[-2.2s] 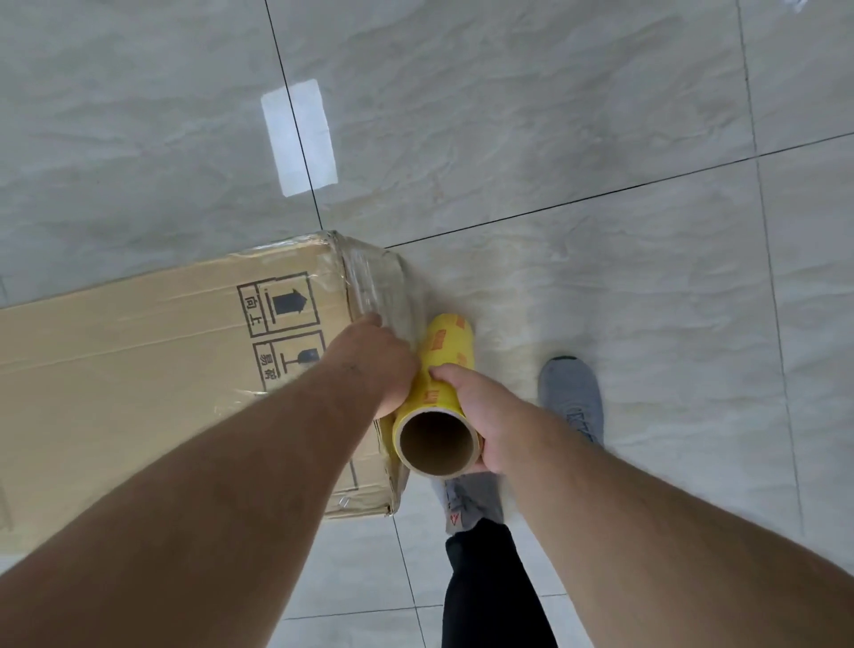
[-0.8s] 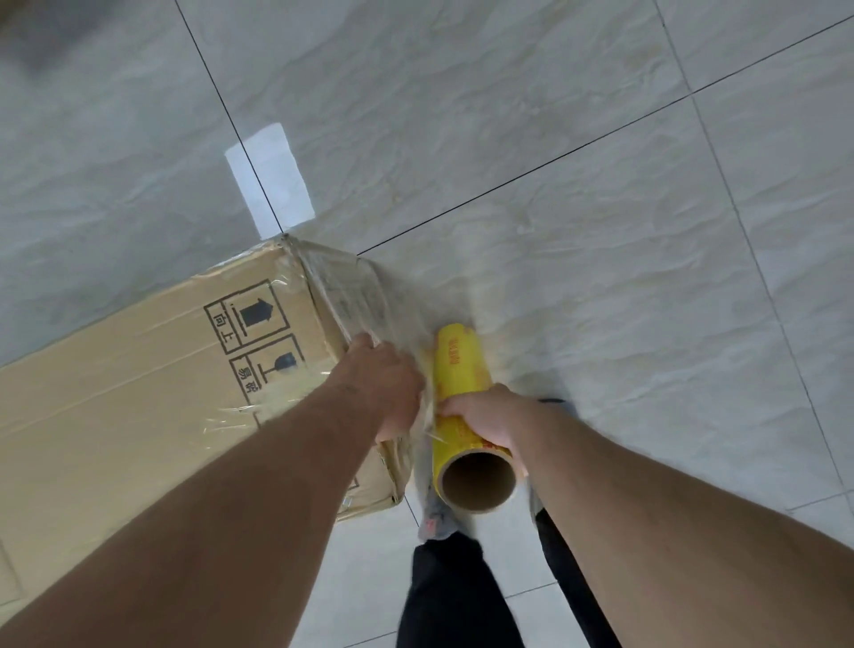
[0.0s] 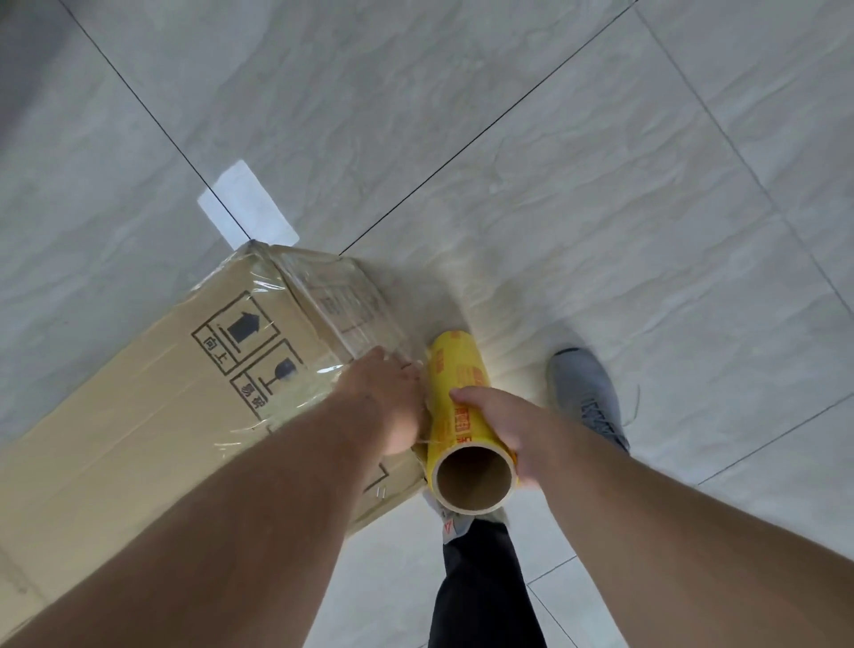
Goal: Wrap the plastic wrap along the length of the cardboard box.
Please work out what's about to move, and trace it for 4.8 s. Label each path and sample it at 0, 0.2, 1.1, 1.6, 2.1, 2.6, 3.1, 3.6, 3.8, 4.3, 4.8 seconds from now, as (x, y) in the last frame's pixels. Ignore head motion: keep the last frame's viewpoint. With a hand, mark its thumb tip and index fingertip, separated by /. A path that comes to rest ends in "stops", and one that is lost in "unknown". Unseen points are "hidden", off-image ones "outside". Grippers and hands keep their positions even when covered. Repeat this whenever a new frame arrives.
yellow roll of plastic wrap: (463, 414) (493, 442) (487, 478) (466, 498) (461, 491) (434, 529) (399, 504) (407, 536) (401, 538) (370, 536) (370, 556)
left hand: (416, 410)/(421, 386) (420, 407)/(419, 393) (433, 427)/(429, 405) (449, 455)/(436, 426) (440, 460)/(433, 442) (434, 461)/(424, 453) (421, 463)/(422, 444) (434, 470)/(426, 449) (423, 472)/(425, 453) (397, 475)/(400, 462) (384, 492)/(388, 483)
right hand: (442, 396)/(455, 425) (455, 425)/(508, 415) (466, 463)/(498, 450) (434, 480)/(486, 460) (467, 478)/(447, 491) (419, 505)/(469, 496) (412, 491)/(437, 491) (402, 529)/(408, 522) (392, 524)/(417, 523) (384, 517)/(378, 517) (388, 538)/(367, 552)

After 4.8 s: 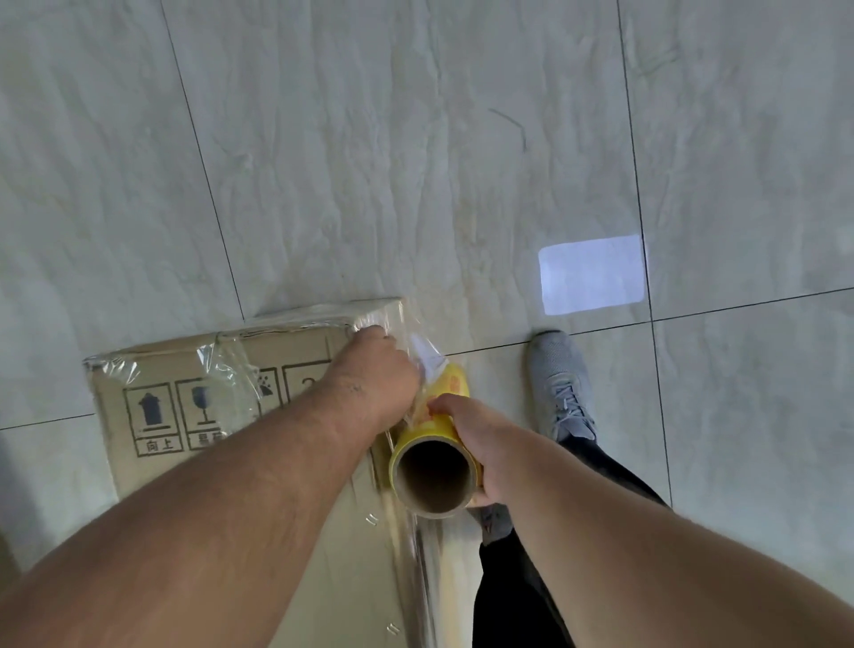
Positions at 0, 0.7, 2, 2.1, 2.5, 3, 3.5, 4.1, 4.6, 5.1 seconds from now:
yellow roll of plastic wrap: (439, 432) (433, 457) (439, 490) (440, 496) (441, 496) (463, 509) (448, 513) (450, 556) (457, 560) (471, 565)
left hand: (387, 383)/(390, 378) (399, 408)/(403, 390) (410, 457)/(411, 437) (411, 470)/(412, 450) (422, 473)/(418, 452) (425, 482)/(416, 440) (403, 485)/(403, 441) (404, 493)/(415, 468) (423, 519)/(418, 497) (427, 521)/(425, 497)
right hand: (425, 403)/(443, 435) (386, 435)/(438, 403) (390, 470)/(468, 440) (412, 475)/(458, 460) (423, 485)/(435, 498) (423, 515)/(491, 471) (433, 507)/(452, 513) (420, 532)/(473, 522) (452, 540)/(463, 544) (464, 544)/(479, 548)

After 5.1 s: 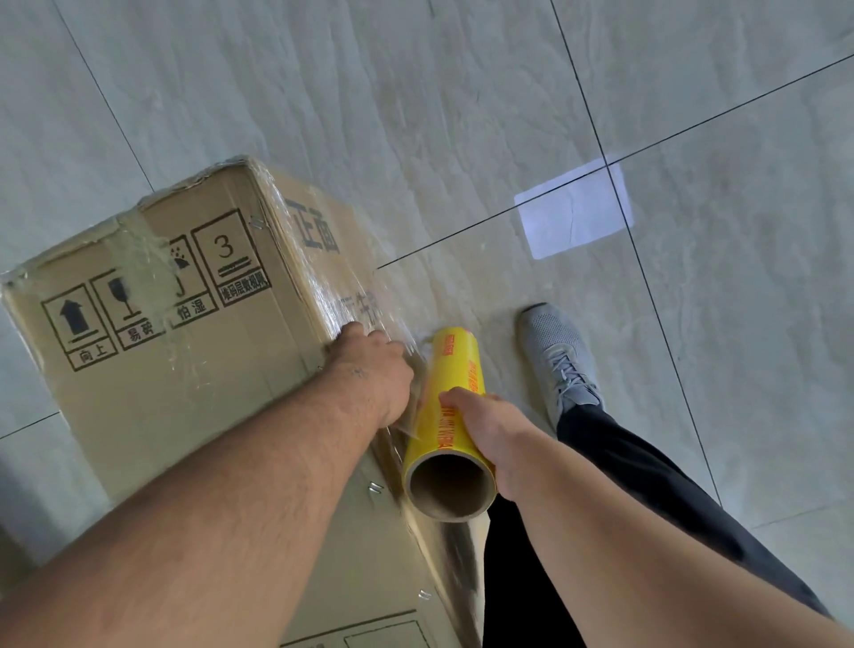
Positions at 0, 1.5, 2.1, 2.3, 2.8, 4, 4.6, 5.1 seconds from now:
yellow roll of plastic wrap: (451, 418) (478, 478) (456, 482) (466, 486) (497, 481) (481, 499) (509, 534) (480, 530)
left hand: (398, 388)/(396, 373) (396, 410)/(403, 398) (405, 444)/(412, 424) (415, 446)/(416, 433) (424, 450)/(426, 437) (434, 480)/(443, 461) (437, 486)/(448, 466) (439, 498)/(444, 486)
right hand: (436, 393)/(461, 407) (437, 457)/(468, 459) (433, 466)/(457, 485) (441, 460)/(465, 480) (461, 479)/(505, 451) (472, 480)/(485, 495) (478, 524)/(515, 502) (446, 507)/(469, 515)

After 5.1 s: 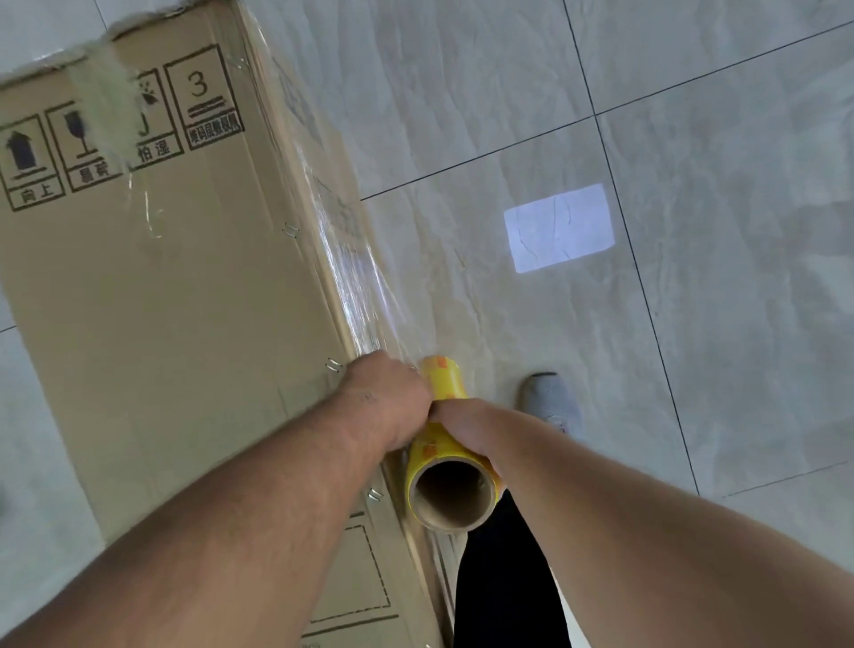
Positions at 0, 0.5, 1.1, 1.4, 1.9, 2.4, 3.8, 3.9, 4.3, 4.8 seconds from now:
yellow roll of plastic wrap: (447, 440) (455, 447) (452, 473) (452, 474) (465, 513) (462, 511) (495, 550) (496, 565) (480, 569) (504, 578)
left hand: (407, 399)/(413, 396) (427, 415)/(431, 386) (417, 439)/(418, 428) (435, 442)/(442, 427) (433, 464)/(415, 439) (442, 476)/(438, 455) (439, 530)/(436, 500) (441, 537)/(436, 505) (460, 541)/(466, 507) (459, 552)/(442, 532)
right hand: (413, 408)/(437, 431) (440, 430)/(453, 448) (429, 432)/(451, 462) (447, 459)/(447, 486) (423, 500)/(473, 493) (453, 498)/(452, 525) (457, 561)/(511, 500) (455, 569)/(502, 515) (486, 551)/(492, 567) (483, 569)/(510, 548)

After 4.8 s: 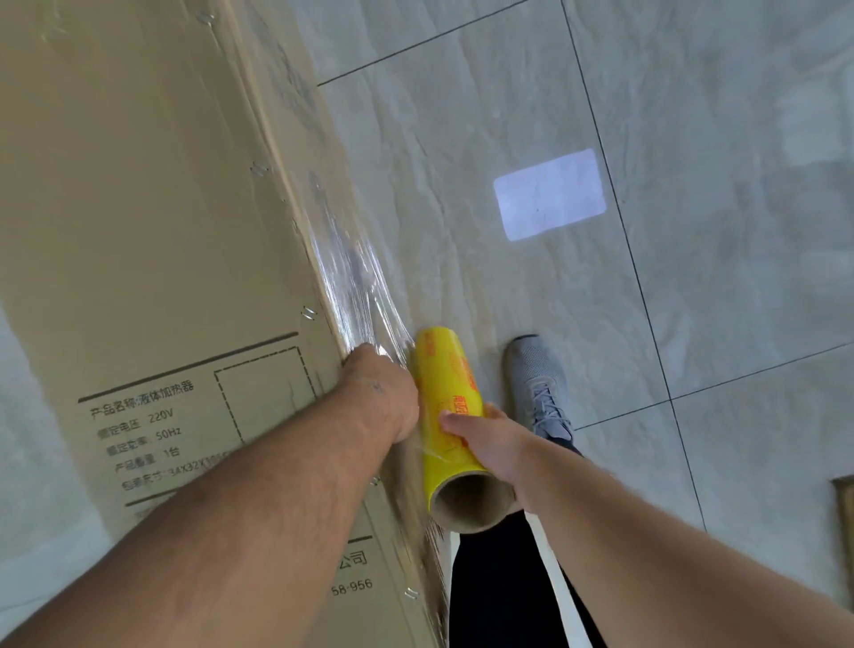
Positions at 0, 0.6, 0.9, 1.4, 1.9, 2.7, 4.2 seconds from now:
yellow roll of plastic wrap: (454, 424) (467, 447) (452, 454) (444, 448) (450, 463) (452, 499) (466, 526)
left hand: (409, 401)/(395, 393) (413, 407)/(401, 397) (389, 415)/(397, 393) (400, 436)/(398, 424) (409, 442)/(399, 421) (407, 475)/(420, 454) (436, 512)/(449, 458)
right hand: (428, 405)/(464, 405) (441, 435)/(500, 425) (402, 459)/(477, 410) (418, 428)/(459, 422) (440, 455)/(444, 468) (447, 483)/(453, 511) (449, 515)/(477, 512)

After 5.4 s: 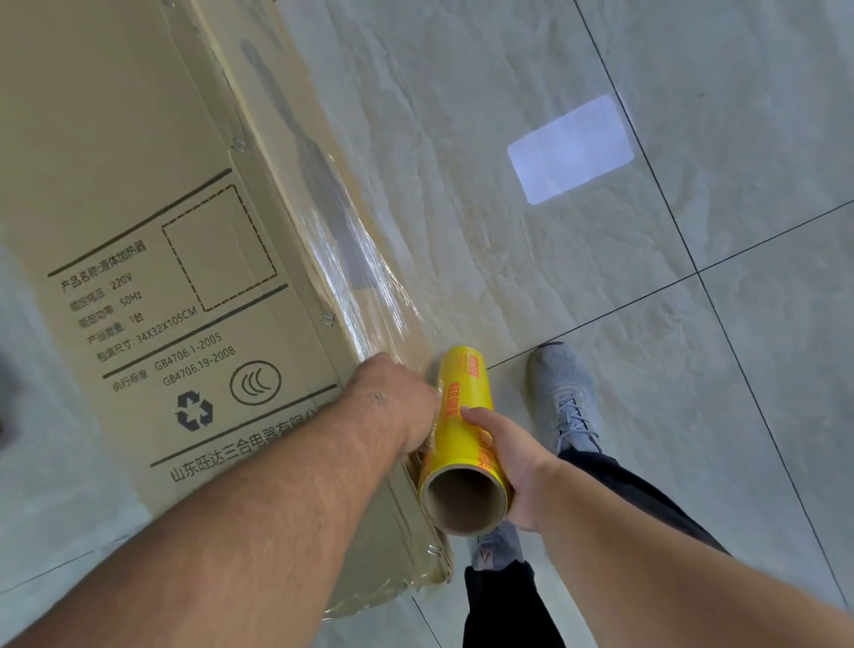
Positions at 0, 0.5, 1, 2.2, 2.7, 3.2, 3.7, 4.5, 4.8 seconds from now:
yellow roll of plastic wrap: (463, 434) (503, 471) (478, 466) (509, 539) (489, 595) (470, 585) (466, 588) (470, 612) (452, 637)
left hand: (408, 416)/(422, 399) (419, 421)/(432, 414) (423, 440)/(425, 406) (448, 484)/(454, 453) (457, 534)/(444, 503) (470, 567)/(458, 532) (461, 556)/(449, 529) stops
right hand: (449, 415)/(461, 446) (463, 454)/(513, 443) (485, 441)/(485, 468) (498, 520)/(508, 537) (466, 571)/(509, 552) (471, 550)/(491, 552) (466, 582)/(447, 587) (476, 596)/(460, 614) (452, 613)/(452, 611)

